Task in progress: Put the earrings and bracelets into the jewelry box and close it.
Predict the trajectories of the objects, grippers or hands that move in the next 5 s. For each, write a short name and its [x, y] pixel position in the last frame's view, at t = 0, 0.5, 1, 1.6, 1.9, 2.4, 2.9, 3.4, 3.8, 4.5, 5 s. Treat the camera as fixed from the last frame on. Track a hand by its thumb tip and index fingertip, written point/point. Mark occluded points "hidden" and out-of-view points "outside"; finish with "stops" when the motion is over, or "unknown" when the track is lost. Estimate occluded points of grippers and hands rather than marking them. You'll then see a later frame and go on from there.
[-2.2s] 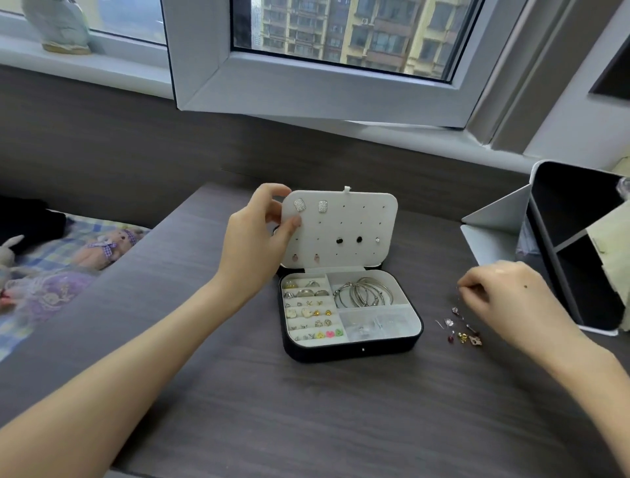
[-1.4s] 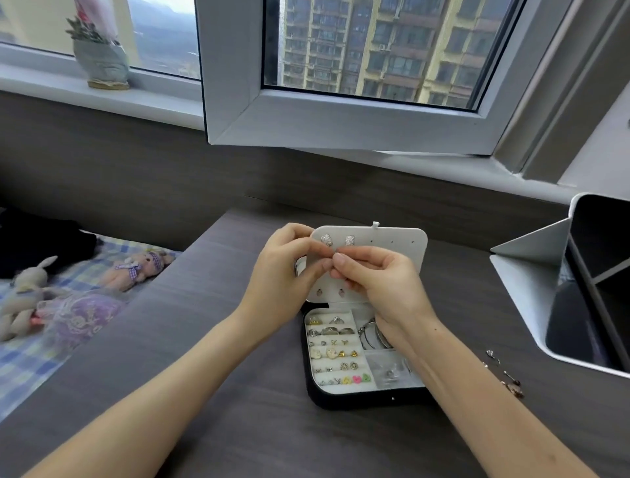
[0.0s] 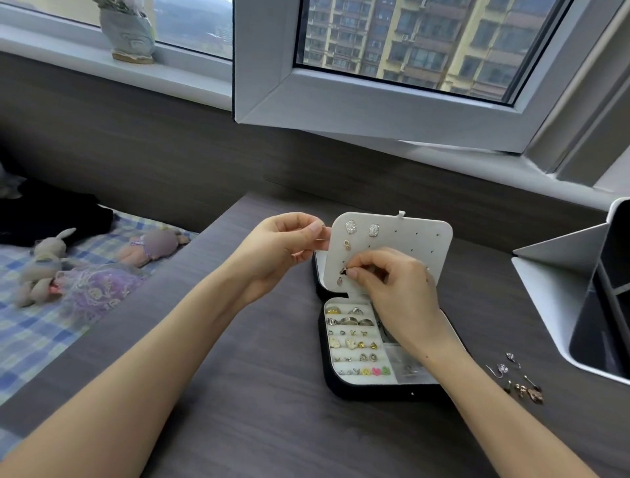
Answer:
black jewelry box with hinged white earring panel: [386, 307] [383, 315] [376, 316] [372, 319] [373, 319] [374, 318] [379, 318] [386, 314] [383, 308] stops
silver crystal drop earring: [502, 369] [502, 369] [502, 369] [502, 369] [502, 369] [502, 369] [502, 369] [502, 369] [502, 369] [466, 327] [438, 294]
left hand: [322, 226]/[327, 232] [335, 243]/[335, 250] [339, 284]/[346, 283] [346, 285]/[355, 284] [345, 283]/[353, 282] [350, 286]/[357, 288] [346, 285]/[348, 290] [344, 277]/[347, 267] [339, 248]/[331, 227] [330, 249]/[325, 218] [359, 245]/[362, 250]
right hand: [349, 266]/[344, 266] [353, 263]/[380, 207] [357, 276]/[384, 291] [356, 279]/[388, 294] [357, 278]/[387, 292] [356, 277]/[387, 291] [356, 274]/[390, 289] [348, 261]/[378, 229] [499, 338]/[491, 341] [487, 351]/[490, 357] [430, 278]/[433, 273]

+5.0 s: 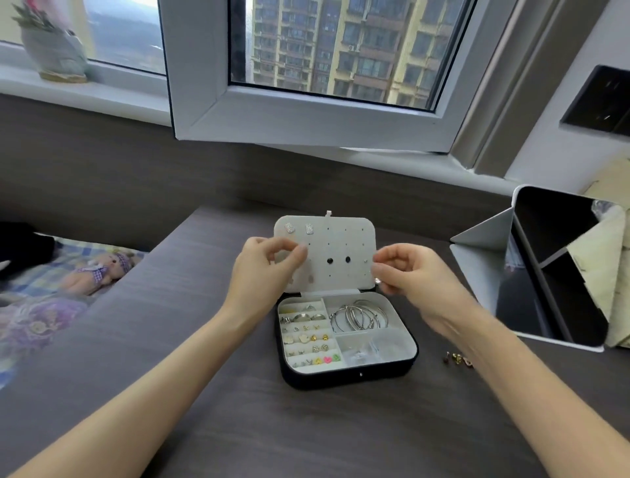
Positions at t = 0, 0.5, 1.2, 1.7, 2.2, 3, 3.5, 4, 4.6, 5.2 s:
silver crystal drop earring: [377, 281] [297, 261] [318, 249] [333, 241] [333, 240] [328, 241] stops
silver crystal drop earring: [445, 329] [445, 329] [445, 329] [445, 329] [445, 329] [445, 329] [446, 327] hidden hidden [352, 234]
left hand: [304, 245]/[308, 249] [296, 244]/[298, 264] [293, 251]/[295, 271] [280, 242]/[282, 226] [283, 245]/[285, 230] [277, 245]/[275, 224] [278, 247]/[272, 218] [279, 247]/[273, 218] [279, 248]/[279, 218] [279, 250]/[280, 225]
right hand: [371, 268]/[372, 262] [295, 247]/[292, 245] [295, 260]/[291, 269] [347, 235]/[342, 244] [347, 231]/[343, 243] [446, 313]/[451, 320] [445, 327]/[450, 328] [445, 325]/[453, 331] [381, 256]/[379, 260] [361, 224]/[350, 222]

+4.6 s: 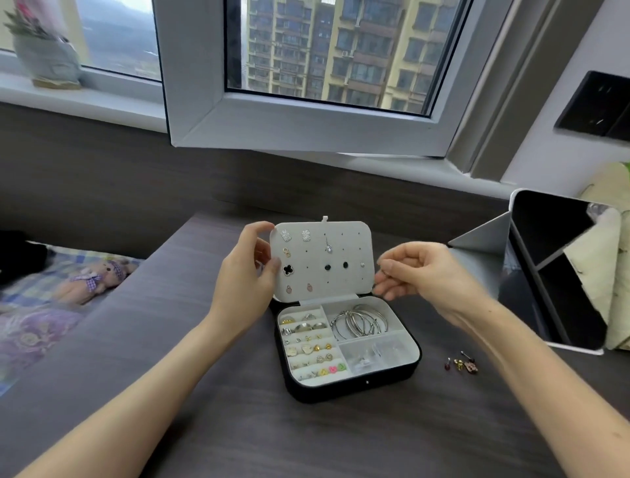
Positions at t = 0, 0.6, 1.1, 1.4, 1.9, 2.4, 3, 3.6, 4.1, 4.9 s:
silver crystal drop earring: hidden [351, 241] [344, 245] [344, 246] [345, 244] [334, 251] stops
small dark red stud earring: [447, 366] hidden hidden hidden hidden hidden [448, 364] [304, 252] [287, 256] [290, 255]
left hand: [278, 256]/[278, 226] [278, 258]/[279, 233] [279, 262]/[283, 242] [280, 261]/[284, 243] [277, 262]/[283, 242] [274, 261]/[280, 242] [271, 259]/[271, 237] [298, 259]/[303, 250] [288, 249]/[287, 266] [273, 238]/[279, 269]
right hand: [381, 263]/[379, 267] [360, 231]/[349, 228] [346, 233]/[361, 223] [345, 232]/[350, 239] [353, 224]/[352, 238] [360, 223]/[363, 247] [447, 368]/[448, 361] [308, 253]/[302, 251] [289, 255]/[284, 262] [292, 257]/[285, 263]

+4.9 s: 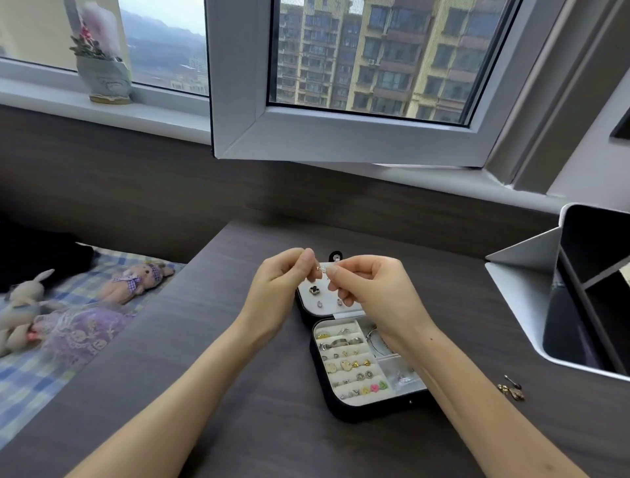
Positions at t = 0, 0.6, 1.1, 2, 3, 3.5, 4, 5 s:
black jewelry box with hinged white earring panel: [366, 333] [366, 333] [366, 333] [366, 333] [366, 333] [371, 330] [370, 315] [382, 317]
small dark red stud earring: [328, 268] [330, 267] [327, 274] [332, 269] [345, 245] [331, 256] [351, 225] [405, 249]
left hand: [313, 250]/[316, 281] [326, 266]/[315, 288] [327, 281]/[306, 289] [326, 274]/[316, 287] [317, 274]/[310, 284] [291, 260]/[293, 278] [317, 198]/[318, 228] [354, 212]/[352, 240]
right hand: [330, 270]/[323, 276] [337, 266]/[335, 267] [333, 273]/[329, 275] [334, 262]/[334, 248] [344, 248]/[343, 248] [333, 255]/[332, 254] [352, 226]/[351, 221] [410, 249]/[415, 256]

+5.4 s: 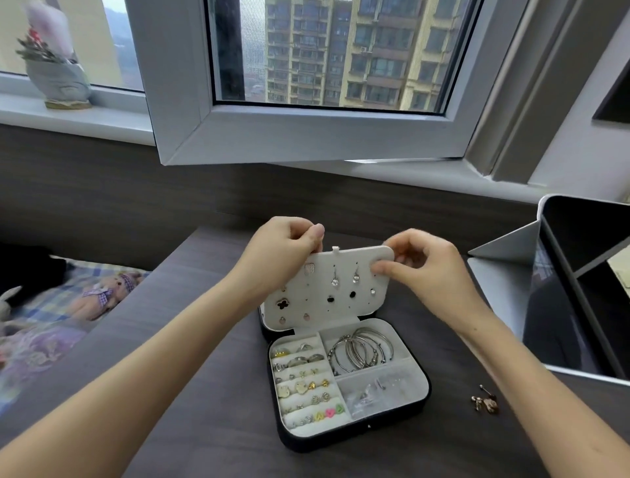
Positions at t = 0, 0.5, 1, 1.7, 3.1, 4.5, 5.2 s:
black jewelry box with hinged white earring panel: [336, 338] [343, 352] stops
left hand: [322, 223]/[315, 257] [388, 284]/[362, 296] [397, 280]/[372, 289] [398, 280]/[374, 285] [401, 281]/[378, 290] [386, 289]/[393, 292] [387, 291]/[397, 299]
right hand: [369, 268]/[380, 257] [389, 308]/[403, 302] [390, 306]/[402, 300] [388, 304]/[398, 299] stops

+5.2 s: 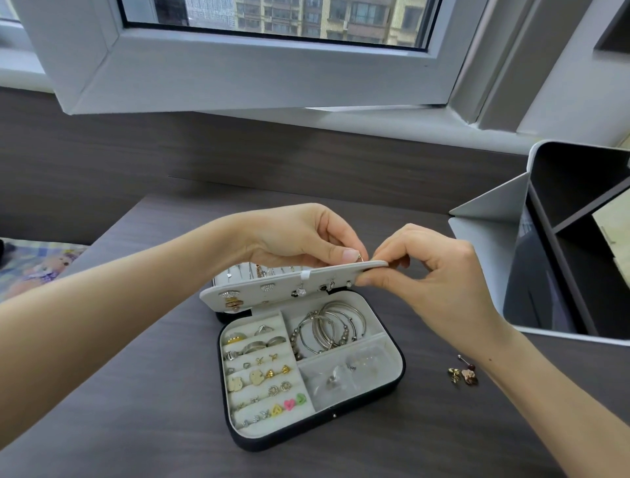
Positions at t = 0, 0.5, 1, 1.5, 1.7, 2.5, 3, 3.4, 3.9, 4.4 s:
left hand: [355, 262]/[366, 270] [357, 262]/[368, 270] [364, 260]/[370, 260] [365, 260]/[371, 258] [362, 256]/[370, 259] [359, 262]/[369, 267] [356, 262]/[370, 266] [358, 262]/[370, 267] [364, 262]/[373, 264] [362, 261]/[373, 259]

